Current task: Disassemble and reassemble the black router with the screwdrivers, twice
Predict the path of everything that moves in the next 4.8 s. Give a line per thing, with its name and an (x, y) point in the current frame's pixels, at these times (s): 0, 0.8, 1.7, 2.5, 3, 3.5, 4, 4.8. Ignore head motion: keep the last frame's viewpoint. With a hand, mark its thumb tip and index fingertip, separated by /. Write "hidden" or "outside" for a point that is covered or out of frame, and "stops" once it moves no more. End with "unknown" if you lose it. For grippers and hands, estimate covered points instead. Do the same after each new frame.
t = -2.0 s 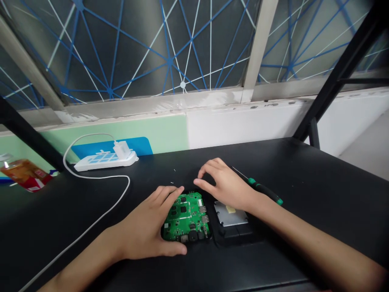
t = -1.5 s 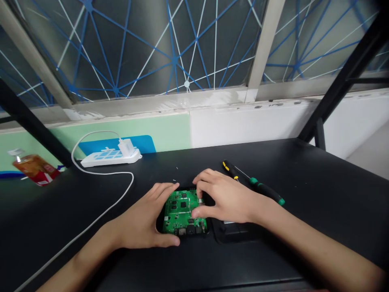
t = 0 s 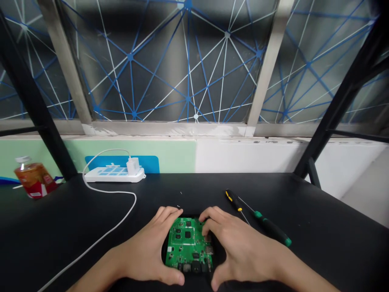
green circuit board: (189, 243) (188, 243) (187, 240) (187, 237) (188, 229) (187, 218) (187, 217) (197, 218)
black router housing shell: (190, 250) (188, 250) (186, 257) (186, 263) stops
left hand: (180, 288)/(186, 213) (183, 290)/(188, 216) (182, 285)/(186, 214) (182, 286)/(183, 207) (179, 263)/(183, 199) (174, 236)/(177, 191) (175, 237)/(177, 191) (190, 236)/(199, 190)
right hand: outside/(205, 241) outside/(205, 238) outside/(204, 233) (214, 245)/(196, 209) (212, 233)/(199, 199) (200, 246)/(197, 192) (203, 239)/(197, 190) (202, 242)/(202, 191)

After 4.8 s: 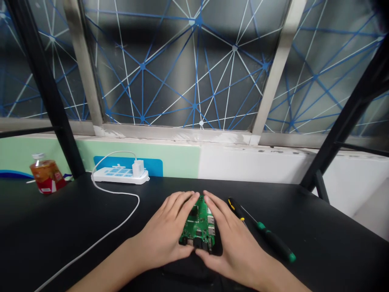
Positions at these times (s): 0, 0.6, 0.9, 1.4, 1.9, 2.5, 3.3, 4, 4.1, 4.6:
green circuit board: (199, 225) (191, 235) (190, 228) (193, 208) (193, 207) (192, 208) (192, 227) (191, 227) (191, 225) (192, 221)
left hand: (191, 243)/(202, 196) (199, 278)/(187, 201) (195, 270)/(186, 196) (189, 245)/(181, 184) (187, 237)/(182, 186) (184, 231)/(181, 184) (184, 244)/(193, 196) (195, 265)/(187, 192) (194, 262)/(185, 190) (185, 254)/(188, 190)
right hand: (203, 250)/(204, 198) (196, 266)/(201, 198) (197, 257)/(204, 196) (204, 230)/(217, 185) (205, 227)/(218, 184) (205, 227)/(217, 185) (197, 264)/(209, 201) (200, 250)/(211, 192) (201, 248)/(212, 190) (204, 242)/(206, 191)

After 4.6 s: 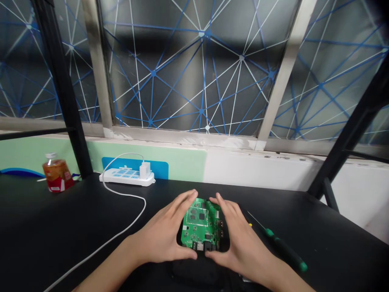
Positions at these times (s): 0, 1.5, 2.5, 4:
green circuit board: (201, 225) (198, 229) (196, 238) (195, 244)
left hand: (194, 258)/(198, 193) (189, 268)/(191, 195) (182, 286)/(186, 203) (185, 285)/(189, 227)
right hand: (212, 247)/(216, 194) (222, 242)/(212, 198) (219, 252)/(210, 211) (216, 248)/(204, 210)

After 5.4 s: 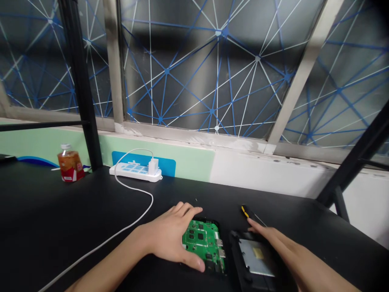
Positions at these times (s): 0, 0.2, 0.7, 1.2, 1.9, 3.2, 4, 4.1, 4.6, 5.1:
black router cover with label: (257, 259) (244, 241) (207, 219) (208, 218) (205, 217) (212, 237) (208, 220) (208, 221) (207, 233) (205, 240)
left hand: (202, 277)/(203, 209) (205, 272)/(206, 203) (202, 255)/(207, 192) (198, 244)/(205, 192) (196, 243)/(203, 193) (217, 278)/(216, 205) (197, 247)/(203, 191) (199, 250)/(204, 191) (199, 272)/(201, 203) (199, 291)/(206, 214)
right hand: outside/(253, 225) (256, 270)/(241, 207) (211, 238)/(209, 191) (212, 239)/(215, 195) (220, 238)/(217, 194) (210, 255)/(214, 197) (213, 244)/(219, 192) (213, 245)/(218, 193) (216, 264)/(214, 195) (214, 280)/(207, 205)

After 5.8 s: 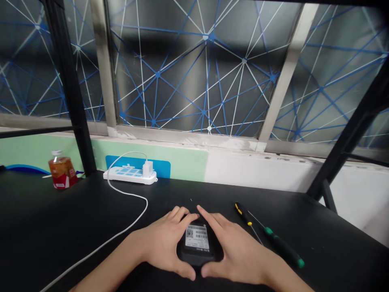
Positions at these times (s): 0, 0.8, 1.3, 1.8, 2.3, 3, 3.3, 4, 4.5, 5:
black router cover with label: (198, 239) (198, 240) (198, 241) (198, 240) (199, 241) (198, 257) stops
black router housing shell: (198, 261) (198, 261) (198, 261) (198, 262) (201, 264) (198, 285) stops
yellow and black screwdriver: (246, 218) (246, 218) (246, 218) (246, 218) (246, 218) (238, 205) (236, 190) (213, 198) (229, 196) (230, 203)
small silver screw: (191, 199) (191, 199) (191, 199) (191, 199) (191, 199) (191, 199) (191, 199) (192, 200) (201, 210) (208, 231)
left hand: (194, 288)/(201, 217) outside/(201, 217) (195, 285)/(198, 218) (196, 287)/(196, 218) (194, 278)/(196, 227) (198, 237)/(197, 234) (202, 241)/(199, 231) (201, 248)/(202, 234) (200, 241)/(198, 235) (199, 240)/(198, 235)
right hand: (205, 279)/(200, 207) (204, 284)/(199, 210) (205, 282)/(199, 211) (207, 280)/(202, 211) (226, 204)/(230, 192) (240, 206)/(238, 195) (237, 192)/(240, 181) (219, 201)/(223, 196) (239, 190)/(240, 183) (240, 192)/(235, 184)

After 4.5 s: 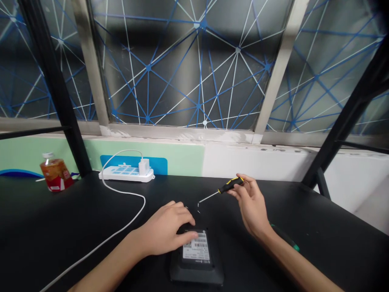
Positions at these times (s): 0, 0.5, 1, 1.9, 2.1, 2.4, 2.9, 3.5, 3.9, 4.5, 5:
black router cover with label: (196, 251) (196, 251) (196, 251) (196, 249) (197, 249) (196, 249) (197, 249) (197, 249) (193, 234) stops
black router housing shell: (196, 277) (196, 277) (196, 277) (197, 276) (197, 277) (199, 278) (208, 277) (203, 276) (197, 254) stops
yellow and black screwdriver: (224, 189) (226, 196) (225, 198) (226, 199) (226, 198) (226, 193) (222, 192) (224, 192) (225, 199) (221, 204) (222, 204)
small silver screw: (198, 204) (206, 225) (207, 229) (208, 227) (208, 228) (208, 228) hidden hidden hidden hidden hidden
small silver screw: (199, 212) (199, 212) (199, 212) (199, 212) (199, 212) (199, 212) (199, 212) (200, 210) (207, 238) (206, 243) (207, 244)
left hand: (198, 234)/(196, 229) (197, 234)/(196, 229) (196, 235)/(195, 229) (201, 268)/(202, 230) (201, 266)/(202, 230) (199, 279)/(202, 229) outside/(211, 231) outside/(206, 230) (193, 281)/(200, 219) (194, 283)/(200, 219) (196, 279)/(200, 220)
right hand: (235, 183)/(236, 176) (236, 185)/(232, 177) (234, 185)/(230, 178) (234, 189)/(232, 177) (236, 188)/(233, 176) (234, 187)/(234, 175) (229, 189)/(230, 177) (233, 185)/(234, 175) (232, 186)/(229, 177) (227, 189)/(223, 180) (228, 189)/(224, 178)

